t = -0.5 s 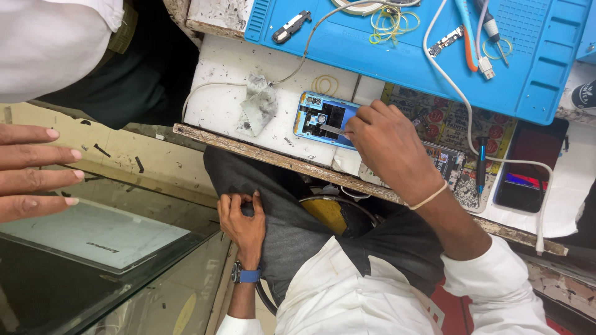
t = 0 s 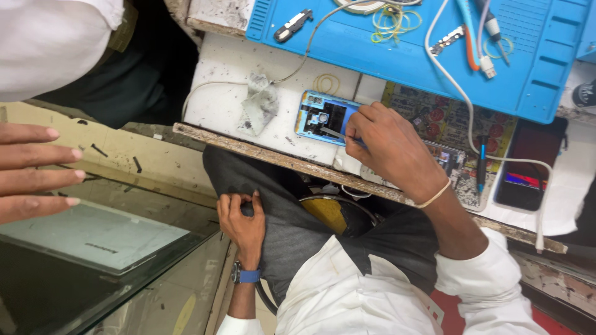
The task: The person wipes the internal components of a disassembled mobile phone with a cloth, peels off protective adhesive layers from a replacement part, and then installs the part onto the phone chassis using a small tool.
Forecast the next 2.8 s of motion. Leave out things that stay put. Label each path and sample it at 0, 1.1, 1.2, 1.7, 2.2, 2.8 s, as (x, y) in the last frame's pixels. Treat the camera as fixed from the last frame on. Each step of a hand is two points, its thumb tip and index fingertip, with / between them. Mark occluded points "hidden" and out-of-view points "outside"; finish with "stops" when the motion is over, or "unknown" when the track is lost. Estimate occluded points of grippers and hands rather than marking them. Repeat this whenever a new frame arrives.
blue phone back cover: (337, 122) (337, 122) (337, 129) (335, 121) (324, 127) (324, 127)
thin flat metal tool: (338, 135) hidden hidden (437, 127) stops
right hand: (349, 144)/(357, 134) (364, 141)/(376, 115) (356, 150)/(374, 108) (342, 158)/(337, 149) (320, 238)/(311, 208) (420, 261)/(414, 253)

